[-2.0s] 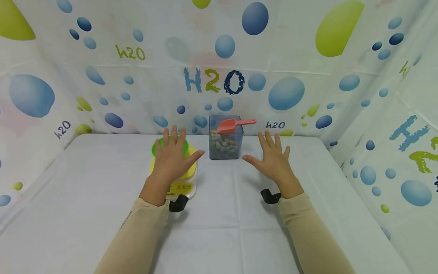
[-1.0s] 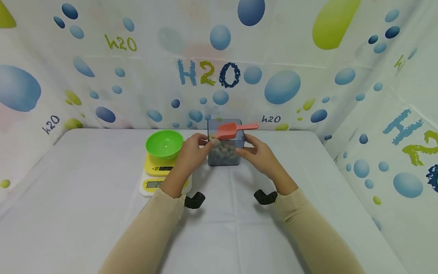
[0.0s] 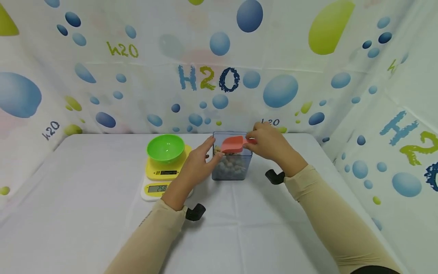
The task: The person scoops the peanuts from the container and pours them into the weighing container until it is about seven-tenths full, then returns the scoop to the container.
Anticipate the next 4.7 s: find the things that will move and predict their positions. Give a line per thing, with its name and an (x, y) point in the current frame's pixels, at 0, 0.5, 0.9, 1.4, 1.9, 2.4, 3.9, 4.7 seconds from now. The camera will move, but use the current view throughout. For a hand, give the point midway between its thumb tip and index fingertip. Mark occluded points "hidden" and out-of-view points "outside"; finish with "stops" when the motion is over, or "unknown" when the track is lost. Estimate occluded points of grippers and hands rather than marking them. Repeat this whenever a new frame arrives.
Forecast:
clear blue peanut container: (231, 158) (236, 158) (238, 158) (238, 157) (238, 157) (237, 156) (240, 157) (241, 157)

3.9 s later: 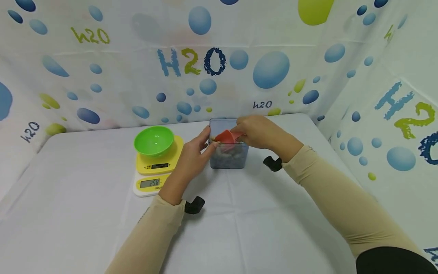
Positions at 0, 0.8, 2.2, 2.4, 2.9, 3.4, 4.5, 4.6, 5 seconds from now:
pink plastic scoop: (228, 138) (226, 137) (206, 116) (188, 118) (166, 130) (167, 135) (210, 113) (221, 113) (237, 127)
scoopful of peanuts: hidden (217, 140) (197, 116) (180, 118) (159, 130) (161, 139) (157, 146) stops
left hand: (210, 135) (210, 134) (164, 133) (141, 135) (134, 143) (138, 144) (148, 136) (157, 134) (200, 133)
right hand: (230, 139) (227, 138) (212, 117) (193, 119) (168, 130) (165, 136) (214, 114) (226, 114) (238, 124)

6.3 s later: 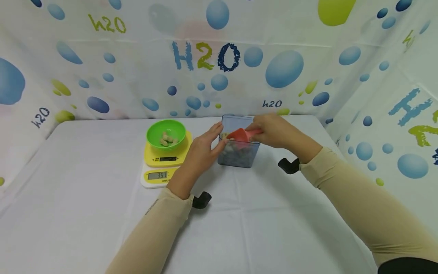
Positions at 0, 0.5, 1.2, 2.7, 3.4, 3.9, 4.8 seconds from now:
pink plastic scoop: (241, 136) (236, 133) (239, 132) (208, 116) (184, 124) (181, 126) (202, 116)
scoopful of peanuts: hidden (230, 135) (230, 133) (199, 117) (177, 126) (175, 133) hidden
right hand: (243, 137) (238, 134) (243, 131) (214, 116) (186, 124) (181, 124) (205, 117)

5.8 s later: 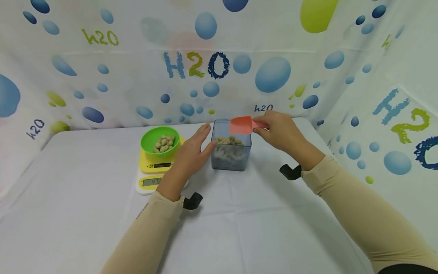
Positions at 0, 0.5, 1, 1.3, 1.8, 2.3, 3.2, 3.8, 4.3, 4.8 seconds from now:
pink plastic scoop: (244, 125) (240, 129) (235, 132) (234, 136) (232, 138) (230, 141) (227, 138) (230, 135) (233, 133) (235, 132)
right hand: (248, 125) (242, 127) (236, 128) (234, 133) (233, 138) (231, 140) (227, 139) (233, 135) (237, 133) (240, 131)

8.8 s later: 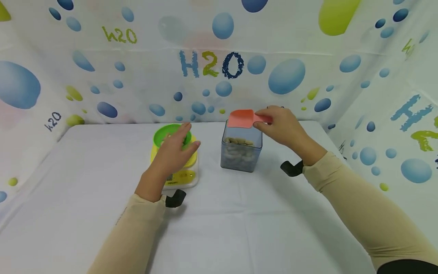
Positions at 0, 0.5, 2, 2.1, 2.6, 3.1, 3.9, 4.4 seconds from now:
pink plastic scoop: (244, 118) (253, 130) (241, 137) (240, 137) (238, 136) (238, 138) (244, 142) (236, 140)
left hand: (191, 132) (222, 134) stops
right hand: (249, 120) (256, 128) (242, 136) (241, 137) (240, 137) (241, 139) (245, 142) (240, 142)

